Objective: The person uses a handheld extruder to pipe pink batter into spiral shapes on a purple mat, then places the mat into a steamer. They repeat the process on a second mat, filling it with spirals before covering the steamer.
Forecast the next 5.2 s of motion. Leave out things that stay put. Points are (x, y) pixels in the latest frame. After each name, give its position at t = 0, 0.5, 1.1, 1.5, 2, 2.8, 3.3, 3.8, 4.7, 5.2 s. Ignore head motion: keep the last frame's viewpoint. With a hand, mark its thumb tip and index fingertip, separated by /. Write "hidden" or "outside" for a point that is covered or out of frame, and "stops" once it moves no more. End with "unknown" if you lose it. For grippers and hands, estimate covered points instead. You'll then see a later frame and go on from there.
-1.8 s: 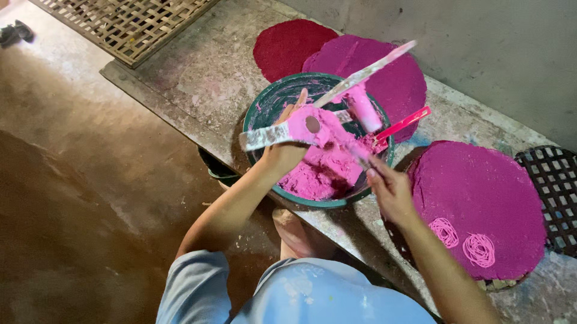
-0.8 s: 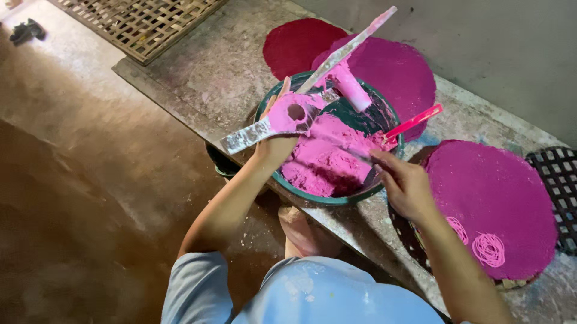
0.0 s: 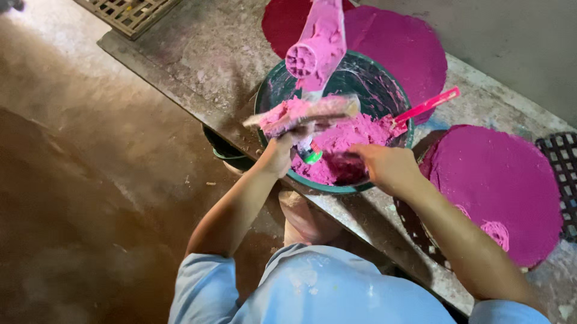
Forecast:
wooden hand-press batter extruder: (308, 90) (248, 98) (322, 128) (317, 134) (310, 102) (312, 103) (323, 156) (326, 153) (291, 98) (288, 130)
flat metal spatula: (343, 155) (327, 166) (362, 145) (340, 158) (353, 154) (342, 144) (334, 175) (333, 173) (324, 159) (377, 72)
left hand: (305, 129)/(308, 117) (260, 124)/(260, 113) (319, 141)/(322, 120) (315, 152)/(315, 136) (316, 119)/(298, 84) (315, 114)/(292, 72) (326, 171)/(329, 155) (326, 170)/(329, 150) (295, 116)/(281, 87) (268, 166)/(280, 142)
right hand: (363, 161)/(354, 149) (337, 169)/(333, 165) (384, 148)/(382, 153) (380, 170)/(366, 156) (377, 169)/(367, 153) (370, 164)/(362, 148) (360, 182)/(356, 171) (363, 178)/(355, 166) (354, 173)/(345, 155) (426, 98)/(417, 70)

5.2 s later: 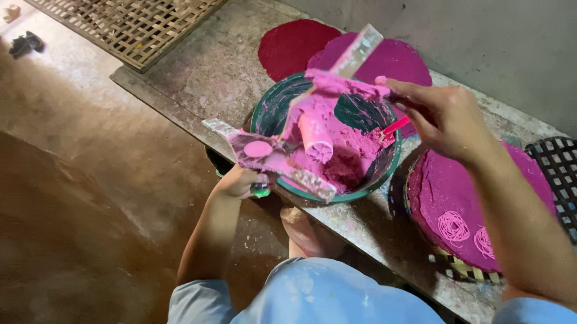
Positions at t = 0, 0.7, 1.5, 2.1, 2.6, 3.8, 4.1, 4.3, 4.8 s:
wooden hand-press batter extruder: (281, 144) (295, 121) (395, 189) (540, 300) (576, 254) (486, 218) (494, 216) (482, 210) (477, 201)
flat metal spatula: (353, 86) (347, 135) (343, 169) stops
purple mat on round woven tray: (478, 207) (478, 207) (478, 207) (478, 207) (486, 206) (501, 208) stops
left hand: (264, 178)/(275, 155) (299, 158)/(301, 149) (344, 205)/(352, 194) (519, 321)/(529, 292) (463, 209)/(453, 175) (436, 160)/(450, 159) (437, 157)/(449, 158) (433, 152)/(445, 154) (427, 154)/(447, 163)
right hand: (399, 107)/(388, 83) (361, 139)/(348, 125) (466, 182)/(450, 122) outside outside/(546, 272) (526, 246)/(506, 267) (530, 239)/(514, 264) (520, 238)/(505, 266) (523, 229)/(496, 227)

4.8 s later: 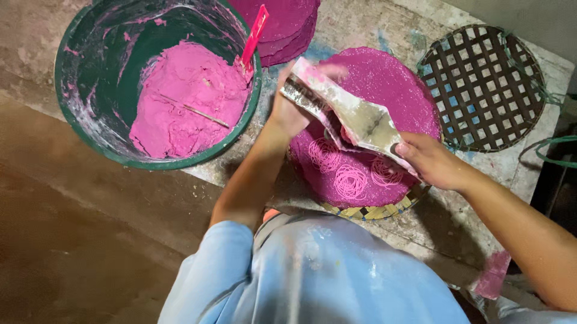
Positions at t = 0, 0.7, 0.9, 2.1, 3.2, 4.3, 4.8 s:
wooden hand-press batter extruder: (356, 121) (387, 114) (392, 111) (332, 113) (383, 122) (400, 121) (405, 109)
left hand: (300, 73)/(324, 80) (284, 126)/(273, 98) (295, 138)/(283, 113) (254, 53)/(276, 69) (308, 129)/(313, 83) (336, 60)/(349, 72) (364, 99)/(372, 99)
right hand: (397, 147)/(381, 145) (430, 144)/(393, 151) (439, 144)/(399, 147) (373, 127)/(371, 144) (425, 146)/(402, 160) (435, 136)/(432, 148) (441, 128)/(435, 140)

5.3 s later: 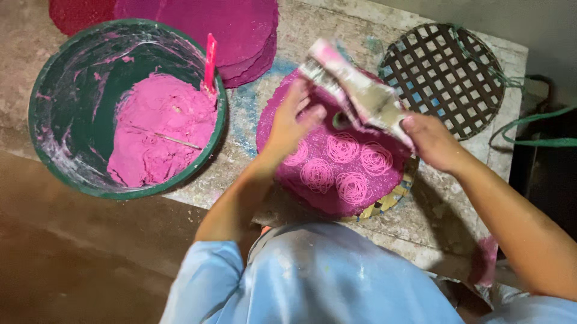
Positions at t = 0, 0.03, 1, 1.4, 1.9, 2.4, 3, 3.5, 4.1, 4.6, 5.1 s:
wooden hand-press batter extruder: (365, 103) (359, 107) (329, 96) (336, 85) (355, 65) (380, 93) (250, 100) (138, 294) (72, 199) (58, 110) (57, 112)
flat metal spatula: (173, 140) (173, 140) (173, 140) (173, 140) (173, 140) (173, 140) (173, 140) (173, 140) (175, 117) (176, 101) (150, 131)
left hand: (313, 106)/(315, 74) (305, 91)/(307, 63) (252, 57)/(270, 69) (284, 72)/(303, 78) (300, 128)/(299, 89) (110, 199)/(121, 179) (4, 291)/(1, 196) (151, 290)/(170, 268) (90, 236)/(101, 220) (89, 126)/(79, 121) (90, 123)/(80, 119)
right hand: (402, 121)/(391, 134) (396, 121)/(386, 137) (359, 99)/(366, 109) (366, 91)/(368, 101) (386, 85)/(376, 99) (402, 134)/(374, 142) (279, 152)/(272, 149) (162, 293)/(161, 242) (125, 119)/(98, 113) (194, 103)/(193, 94) (171, 126)/(152, 120)

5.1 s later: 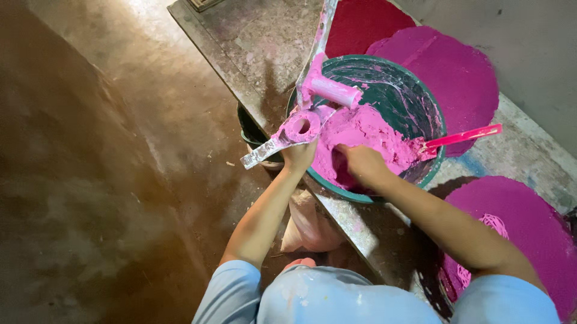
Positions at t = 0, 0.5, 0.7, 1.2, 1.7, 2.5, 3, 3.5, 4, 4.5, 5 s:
wooden hand-press batter extruder: (305, 110) (306, 104) (326, 116) (356, 161) (335, 125) (335, 126) (338, 125) (352, 164) (341, 162) (315, 136) (317, 127)
flat metal spatula: (341, 157) (374, 168) (414, 138) (373, 181) (359, 153) (364, 174) (357, 170) (362, 181) (351, 185) (354, 174) (344, 178)
left hand: (318, 129)/(314, 122) (312, 116)/(306, 102) (330, 126)/(328, 107) (356, 177)/(357, 160) (341, 151)/(342, 140) (344, 141)/(328, 100) (340, 140)/(322, 97) (356, 188)/(356, 159) (342, 188)/(345, 164) (323, 157)/(318, 137) (325, 141)/(325, 117)
right hand: (353, 162)/(339, 148) (407, 174)/(393, 165) (456, 156)/(439, 147) (395, 194)/(380, 180) (397, 199)/(381, 169) (385, 194)/(378, 175) (375, 193)/(371, 175) (383, 191)/(383, 185) (385, 201)/(377, 189) (381, 191)/(375, 196) (376, 199)/(368, 179)

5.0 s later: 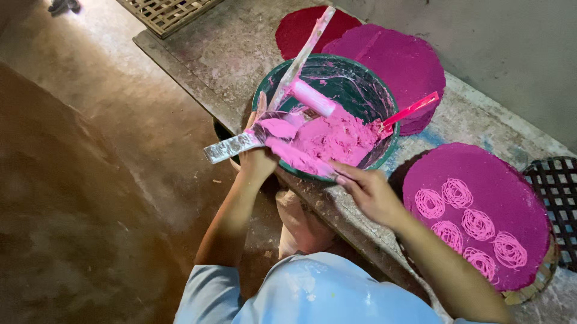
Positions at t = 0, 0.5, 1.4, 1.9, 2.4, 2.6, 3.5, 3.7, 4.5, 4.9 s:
wooden hand-press batter extruder: (278, 119) (277, 106) (457, 214) (497, 288) outside outside (508, 275) (570, 289) (499, 266) (493, 268)
flat metal spatula: (311, 163) (311, 147) (344, 165) (370, 179) stops
purple mat on round woven tray: (478, 218) (478, 218) (478, 218) (478, 218) (451, 220) (447, 222) (482, 228) (468, 233) (496, 247) (517, 246)
left hand: (288, 131)/(283, 109) (283, 125)/(267, 100) (418, 246)/(435, 217) (476, 303)/(490, 289) (428, 168)/(425, 155) (402, 173)/(405, 170) (443, 194)/(419, 166) (420, 215)/(405, 198) (419, 204)/(419, 181) (443, 193)/(489, 167)
right hand: (342, 176)/(332, 159) (335, 160)/(325, 147) (528, 233)/(518, 143) outside/(562, 273) outside/(544, 316) outside/(550, 317) outside/(504, 294) outside/(539, 296) outside/(490, 295) (542, 301)/(496, 306)

